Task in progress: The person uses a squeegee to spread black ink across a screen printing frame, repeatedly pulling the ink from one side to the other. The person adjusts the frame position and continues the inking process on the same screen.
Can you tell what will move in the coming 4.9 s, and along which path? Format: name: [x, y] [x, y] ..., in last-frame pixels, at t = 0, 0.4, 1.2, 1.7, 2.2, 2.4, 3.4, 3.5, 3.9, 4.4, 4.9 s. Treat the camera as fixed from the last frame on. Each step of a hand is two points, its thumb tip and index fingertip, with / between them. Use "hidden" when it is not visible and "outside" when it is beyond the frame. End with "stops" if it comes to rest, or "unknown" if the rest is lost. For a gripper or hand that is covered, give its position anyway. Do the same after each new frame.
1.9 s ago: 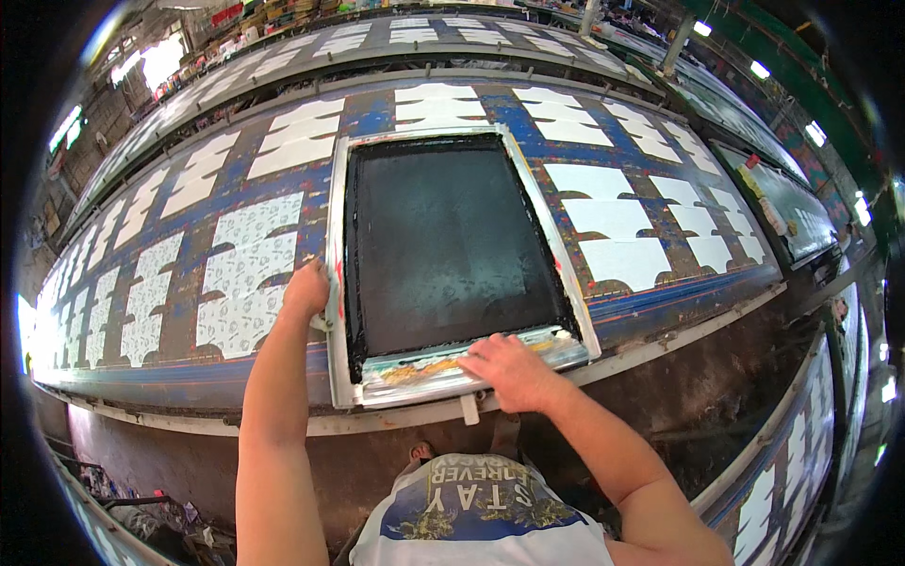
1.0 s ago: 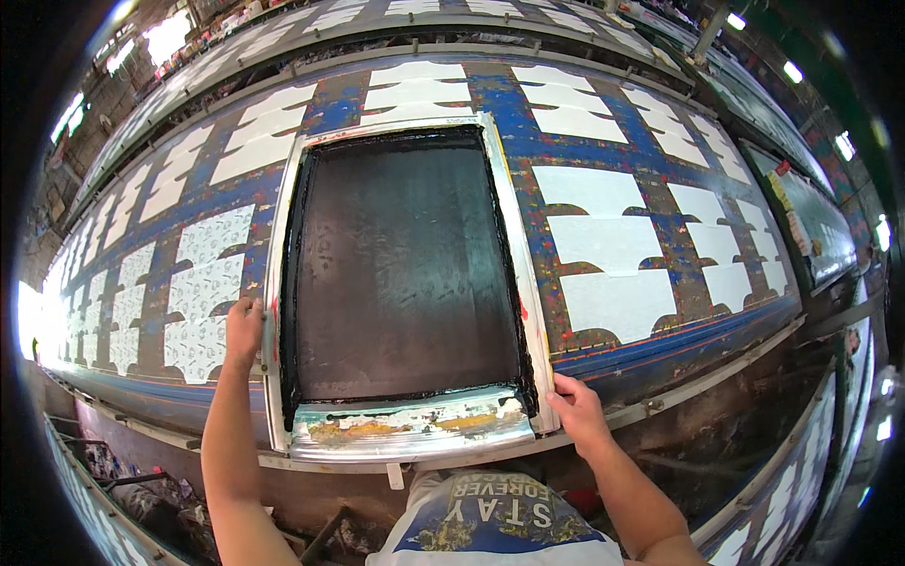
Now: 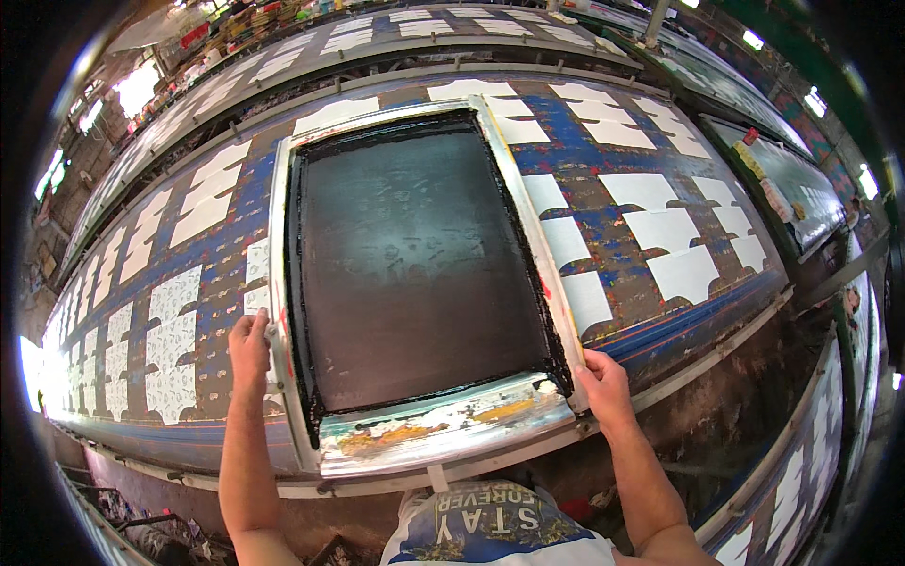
aluminum screen printing frame with black ink: [417, 269] [502, 260] [524, 270] [515, 270] [516, 277] [520, 286] [522, 276] [515, 274] [510, 272] [517, 279] [518, 283]
paint-stained metal squeegee: [445, 427] [445, 427] [445, 427] [560, 398] [565, 381] [566, 381] [516, 209] [502, 185] [483, 147] [498, 197] [554, 330]
left hand: [260, 309]/[268, 325] [351, 306]/[353, 321] [402, 302]/[384, 315] [393, 311]/[390, 308] [400, 310]/[396, 304] [401, 308]/[394, 290] [399, 326]/[392, 313] [399, 326]/[390, 311] [399, 332]/[390, 316] [395, 329]/[386, 312] [398, 310]/[390, 298]
right hand: [575, 368]/[576, 352] [642, 351]/[639, 338] [658, 357]/[657, 338] [604, 420]/[594, 400] [596, 376]/[579, 362] [592, 377]/[573, 368] [532, 218]/[529, 208] [516, 192]/[513, 183] [498, 147]/[484, 141] [517, 195]/[506, 192] [572, 325]/[553, 321]

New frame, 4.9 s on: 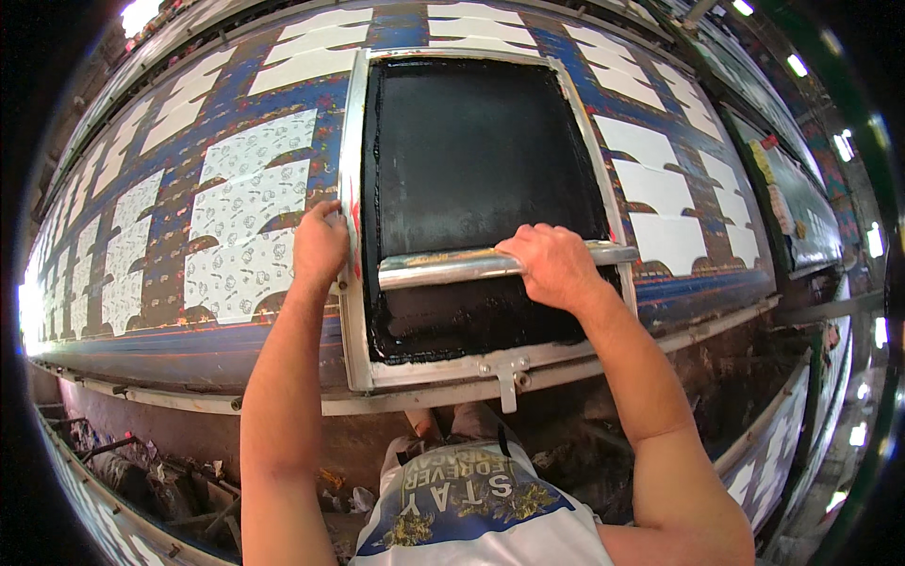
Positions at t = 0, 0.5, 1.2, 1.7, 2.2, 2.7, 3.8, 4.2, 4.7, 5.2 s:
aluminum screen printing frame with black ink: [478, 205] [487, 203] [465, 198] [491, 192] [508, 182] [601, 173] [657, 199] [646, 201] [657, 191] [657, 194]
paint-stained metal squeegee: [509, 263] [516, 328] [500, 346] [505, 354] [505, 354] [505, 354] [505, 354] [654, 315] [688, 293] [683, 276]
left hand: [339, 216]/[335, 203] [341, 210]/[337, 196] [310, 220]/[304, 214] [313, 214]/[306, 225] [304, 209]/[310, 233] [425, 161]/[421, 184] [581, 201]/[557, 209] [569, 212]/[559, 210] [581, 215]/[574, 198] [582, 221]/[575, 208]
right hand: [528, 260]/[506, 250] [538, 337]/[514, 321] [563, 365]/[549, 334] [615, 321]/[615, 298] [633, 310]/[630, 293] [686, 282]/[683, 269] [722, 293]/[717, 281] [701, 339]/[698, 316] [704, 299]/[697, 283] [700, 290]/[695, 277]

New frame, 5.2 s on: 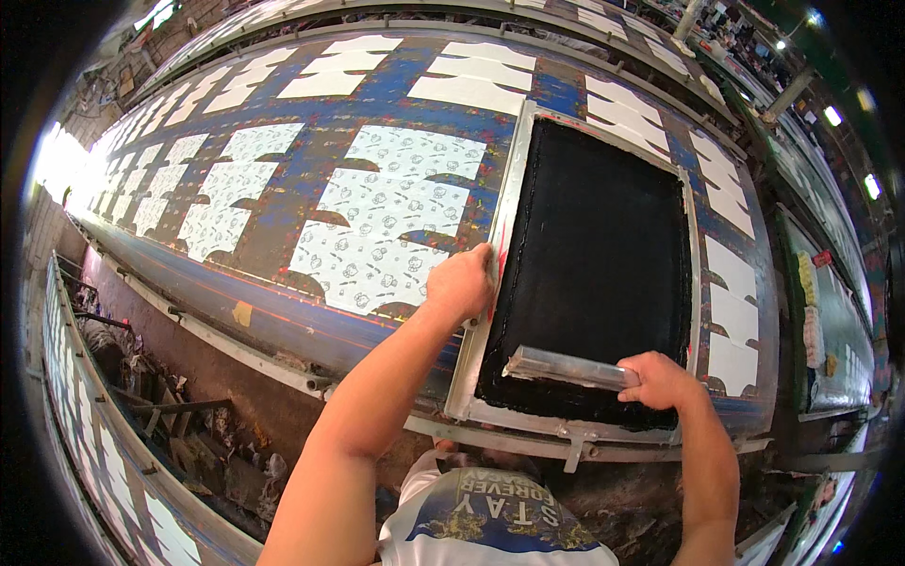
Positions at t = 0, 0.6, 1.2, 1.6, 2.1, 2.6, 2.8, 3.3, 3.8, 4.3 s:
aluminum screen printing frame with black ink: [594, 266] [600, 272] [593, 269] [594, 278] [595, 286] [602, 289] [603, 284] [591, 275] [602, 276] [621, 278]
paint-stained metal squeegee: [601, 375] [618, 173] [613, 148] [613, 153] [614, 258] [597, 397] [593, 405] [586, 415] stops
left hand: [479, 274]/[481, 259] [471, 272]/[477, 256] [464, 279]/[472, 258] [458, 277]/[467, 258] [468, 263]/[472, 250] [478, 254]/[480, 243] [476, 254]/[476, 244] [458, 251]/[463, 236] [438, 252]/[435, 243] [456, 249]/[447, 252]
right hand: [620, 400]/[621, 382] [626, 188]/[625, 175] [625, 155]/[616, 141] [631, 163]/[618, 152] [631, 263]/[622, 255] [615, 402]/[603, 389] [609, 420]/[598, 397] [621, 449]/[611, 421] [663, 414]/[664, 401] [684, 415]/[681, 405]

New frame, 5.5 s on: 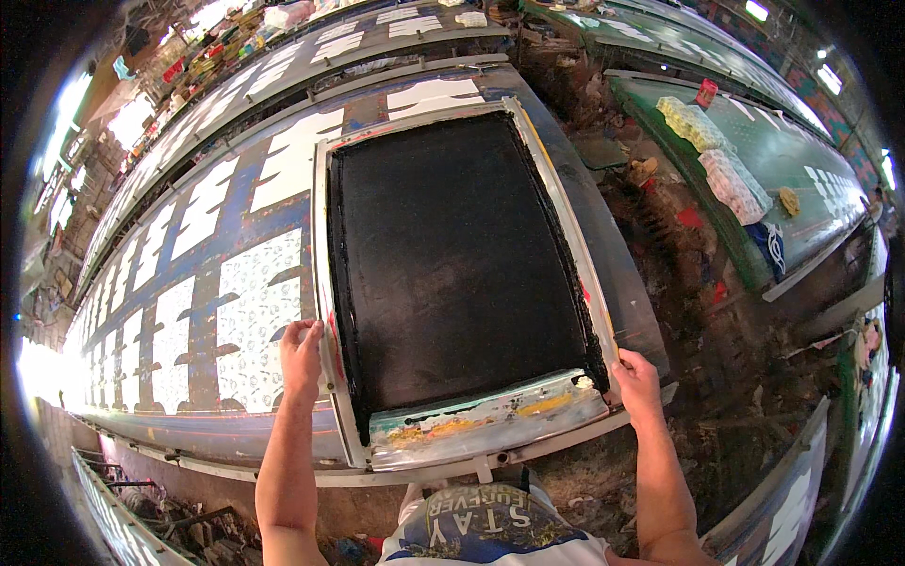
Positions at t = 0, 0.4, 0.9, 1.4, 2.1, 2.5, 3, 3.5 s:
paint-stained metal squeegee: [488, 423] [488, 423] [495, 405] [500, 394] [449, 185] [439, 154] [456, 224] [491, 374]
left hand: [316, 320]/[315, 325] [331, 317]/[326, 321] [337, 322]/[340, 313] [346, 319]/[339, 304] [338, 334]/[336, 320] [336, 339]/[335, 325] [335, 337]/[336, 322] [339, 323]/[337, 310]
right hand: [611, 363]/[613, 350] [612, 368]/[619, 346] [540, 423]/[525, 406] [520, 397]/[504, 384] [461, 198]/[459, 187] [454, 154]/[436, 147] [475, 223]/[455, 217] [519, 371]/[492, 358]

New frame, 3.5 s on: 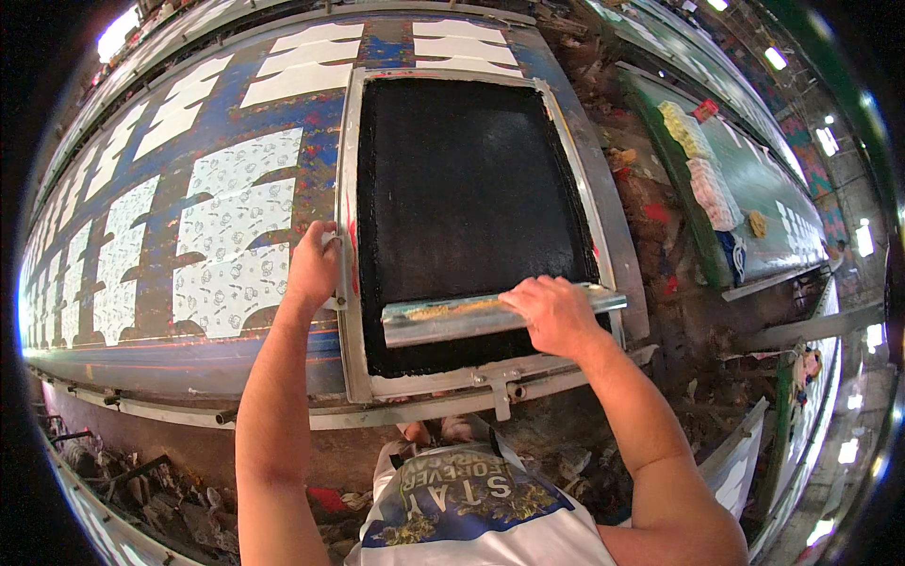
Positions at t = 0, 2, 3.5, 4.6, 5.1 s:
aluminum screen printing frame with black ink: [474, 219] [484, 202] [782, 443] [736, 496] [737, 498]
paint-stained metal squeegee: [505, 313] [732, 446] stops
left hand: [333, 242]/[330, 228] [279, 229]/[278, 245] [807, 355]/[802, 355] [762, 468]/[758, 463] [762, 466]/[759, 462]
right hand: [531, 314]/[507, 297] [624, 319]/[620, 301] [738, 492]/[732, 493] [700, 494]/[686, 499] [708, 487]/[695, 498]

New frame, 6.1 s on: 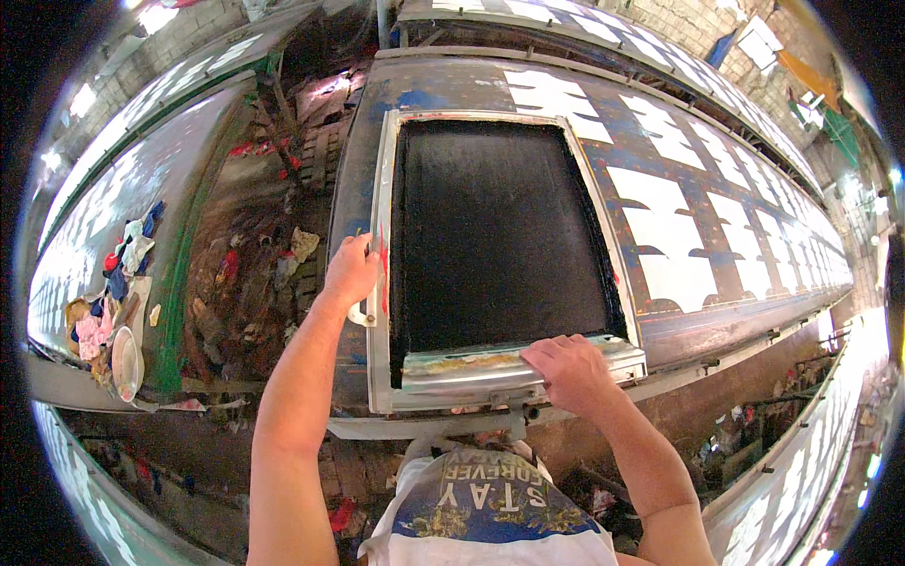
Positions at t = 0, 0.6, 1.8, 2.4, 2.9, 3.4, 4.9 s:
aluminum screen printing frame with black ink: [502, 248] [498, 241] [495, 247] [496, 250] [500, 250] [484, 240] [640, 230]
paint-stained metal squeegee: [520, 366] [520, 254] [499, 190] [525, 352] [527, 374] [539, 373] [539, 373]
left hand: [373, 255]/[367, 238] [371, 259]/[376, 245] [363, 263]/[370, 247] [370, 252]/[376, 238] [360, 248]/[350, 240] [345, 257]/[332, 263] [515, 222]/[508, 239]
right hand: [543, 375]/[527, 352] [542, 269]/[536, 255] [516, 193]/[503, 186] [550, 354]/[526, 337] [555, 379]/[524, 354] [609, 372]/[609, 341] [712, 319]/[706, 317]

